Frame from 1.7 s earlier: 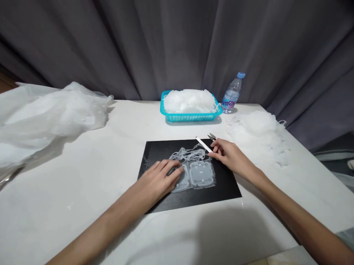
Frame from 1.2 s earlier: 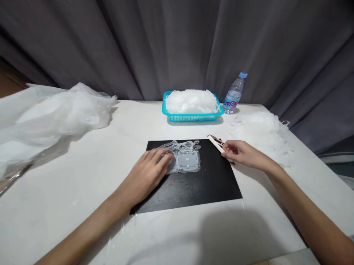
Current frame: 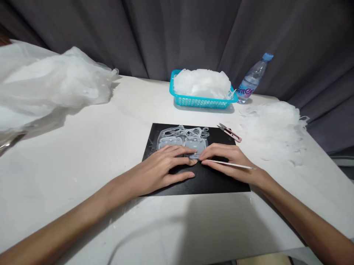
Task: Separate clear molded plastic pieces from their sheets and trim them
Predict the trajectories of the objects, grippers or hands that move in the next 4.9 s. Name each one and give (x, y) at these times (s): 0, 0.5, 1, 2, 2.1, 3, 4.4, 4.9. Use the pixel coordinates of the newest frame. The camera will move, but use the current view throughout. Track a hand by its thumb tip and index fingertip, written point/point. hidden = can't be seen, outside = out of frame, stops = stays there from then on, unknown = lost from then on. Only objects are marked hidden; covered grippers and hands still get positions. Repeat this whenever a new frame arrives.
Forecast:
white flat-handled craft knife: (227, 164) (224, 164) (223, 168) (231, 164) (230, 164) (226, 169) (221, 168) (223, 171)

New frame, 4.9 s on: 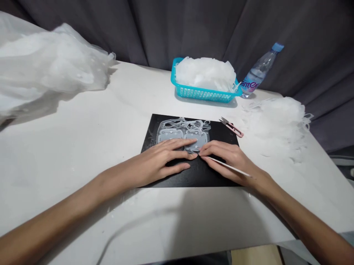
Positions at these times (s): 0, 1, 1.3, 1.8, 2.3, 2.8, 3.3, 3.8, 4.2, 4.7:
white flat-handled craft knife: (225, 165) (219, 165) (217, 172) (219, 172) (223, 168) (218, 168) (217, 168) (213, 172) (237, 141) (229, 171)
clear molded plastic piece: (196, 141) (196, 141) (196, 141) (196, 141) (196, 141) (196, 141) (196, 141) (196, 141) (204, 136) (190, 137)
clear molded plastic piece: (171, 138) (171, 138) (171, 138) (171, 138) (171, 138) (171, 138) (171, 138) (171, 138) (181, 136) (183, 131)
clear plastic sheet webbing: (187, 124) (187, 124) (187, 124) (187, 124) (187, 124) (187, 124) (187, 124) (187, 124) (190, 125) (195, 123)
left hand: (189, 168)/(199, 158) (188, 167)/(198, 159) (188, 167)/(197, 160) (189, 167)/(198, 160) (183, 163)/(197, 160) (182, 162)/(199, 158) (188, 160)/(190, 159) (195, 149)/(192, 156) (187, 154)/(180, 162) (184, 135)/(172, 145)
right hand: (205, 161)/(198, 160) (200, 158)/(196, 157) (199, 158)/(194, 158) (199, 158)/(195, 158) (203, 159)/(198, 159) (200, 157)/(193, 151) (199, 154)/(193, 148) (196, 156)/(192, 152) (212, 128)/(210, 133) (204, 159)/(197, 151)

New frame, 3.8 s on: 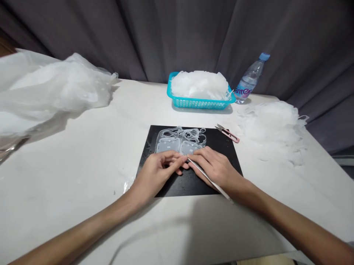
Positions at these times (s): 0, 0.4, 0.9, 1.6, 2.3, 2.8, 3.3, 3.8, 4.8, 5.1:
white flat-handled craft knife: (210, 180) (232, 148) (223, 178) (227, 166) (201, 145) (200, 128) (196, 143) (202, 129) (192, 154) (190, 151)
clear molded plastic piece: (191, 149) (200, 144) (185, 146) (187, 170) (178, 160) (176, 157) (177, 158) (178, 162) (173, 159) (171, 158)
clear molded plastic piece: (168, 146) (178, 145) (179, 141) (176, 144) (178, 131) (185, 137) (193, 138) (203, 125) (185, 136) (186, 135)
clear plastic sheet webbing: (184, 134) (187, 134) (190, 133) (193, 139) (193, 154) (195, 154) (191, 157) (196, 147) (189, 158) (190, 160)
left hand: (191, 158)/(189, 165) (184, 162)/(178, 170) (179, 145)/(168, 155) (187, 158)/(184, 163) (182, 158)/(181, 158) (180, 159)/(184, 160) (182, 160)/(186, 160) (177, 169)/(188, 165) (176, 152)/(171, 152) (184, 158)/(182, 155)
right hand: (193, 164)/(189, 160) (207, 136)/(206, 141) (199, 167)/(192, 160) (206, 141)/(198, 146) (185, 151)/(191, 144) (180, 156)/(183, 145) (188, 159)/(190, 142) (195, 138)/(199, 126) (192, 158)/(184, 157) (190, 152)/(186, 156)

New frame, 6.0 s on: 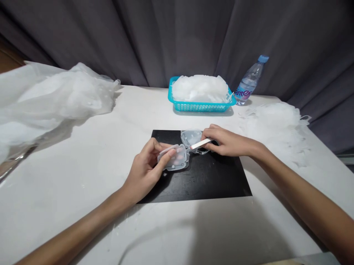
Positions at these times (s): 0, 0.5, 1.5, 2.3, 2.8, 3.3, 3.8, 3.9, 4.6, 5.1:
white flat-handled craft knife: (201, 144) (192, 153) (201, 161) (206, 158) (194, 55) (198, 156) (212, 134) (209, 134) (216, 118) (205, 162)
clear molded plastic piece: (174, 157) (172, 160) (172, 161) (182, 157) (184, 71) hidden hidden hidden hidden hidden
clear molded plastic piece: (191, 139) (191, 139) (191, 139) (191, 139) (191, 139) (186, 147) (196, 145) (197, 146) (194, 155) (193, 154)
clear plastic sheet webbing: (199, 149) (199, 152) (198, 152) (201, 151) (201, 151) (198, 167) (208, 158) (208, 158) (209, 139) (207, 143)
left hand: (175, 152)/(164, 158) (179, 158)/(168, 151) (171, 153)/(169, 155) (172, 151)/(171, 153) (183, 163)/(189, 158) (190, 178)/(196, 178) (187, 155)/(191, 146) (186, 155)/(189, 151) (186, 172)/(192, 166) (190, 186)/(201, 171)
right hand: (204, 145)/(205, 147) (191, 155)/(185, 157) (190, 166)/(187, 156) (196, 146)/(196, 147) (190, 62)/(193, 63) (193, 159)/(197, 156) (209, 136)/(211, 135) (207, 139)/(209, 133) (221, 119)/(216, 114) (197, 152)/(197, 149)

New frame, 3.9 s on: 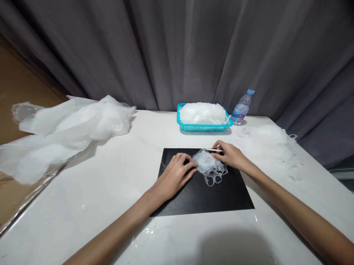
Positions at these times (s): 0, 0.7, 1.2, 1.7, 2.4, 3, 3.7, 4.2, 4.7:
white flat-handled craft knife: (214, 150) (220, 136) (213, 175) (235, 161) (231, 185) (228, 197) (233, 195) (231, 195) (231, 206)
clear molded plastic piece: (204, 161) (203, 169) stops
clear plastic sheet webbing: (215, 172) (215, 154) (213, 158) (213, 152) stops
left hand: (196, 169)/(198, 165) (197, 184)/(202, 179) (202, 198)/(210, 184) (200, 197)/(209, 183) (203, 205)/(210, 183) (201, 205)/(208, 186) stops
right hand: (213, 154)/(214, 149) (224, 137)/(219, 133) (205, 166)/(205, 163) (225, 152)/(211, 163) (213, 183)/(210, 185) (208, 185)/(204, 188) (212, 186)/(211, 189) (209, 186)/(207, 188) (211, 185)/(209, 191)

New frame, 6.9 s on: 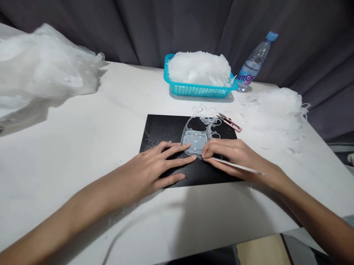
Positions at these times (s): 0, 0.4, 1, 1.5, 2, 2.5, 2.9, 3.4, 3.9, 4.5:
white flat-handled craft knife: (235, 166) (224, 175) (216, 176) (212, 175) (219, 173) (237, 159) (218, 180) (227, 184) (201, 141) (204, 140)
clear molded plastic piece: (195, 142) (195, 142) (195, 142) (190, 140) (191, 138) (196, 132) (185, 142) (186, 145) (180, 146) (180, 151)
clear plastic sheet webbing: (208, 120) (208, 120) (208, 120) (206, 121) (206, 121) (202, 122) (200, 123) (202, 124) (192, 121) (191, 122)
left hand: (184, 177)/(197, 158) (181, 176)/(197, 159) (191, 148)/(188, 158) (187, 148)/(184, 156) (187, 146)/(185, 154) (182, 142)/(173, 154) (184, 135)/(183, 144) (184, 139)/(184, 143) (173, 135)/(175, 137) (184, 147)/(166, 142)
right hand: (210, 160)/(208, 163) (199, 158)/(196, 157) (193, 156)/(190, 151) (193, 153)/(190, 150) (197, 151)/(191, 148) (211, 137)/(204, 132) (194, 163)/(186, 153) (201, 167)/(191, 163) (177, 130)/(182, 139) (188, 137)/(190, 143)

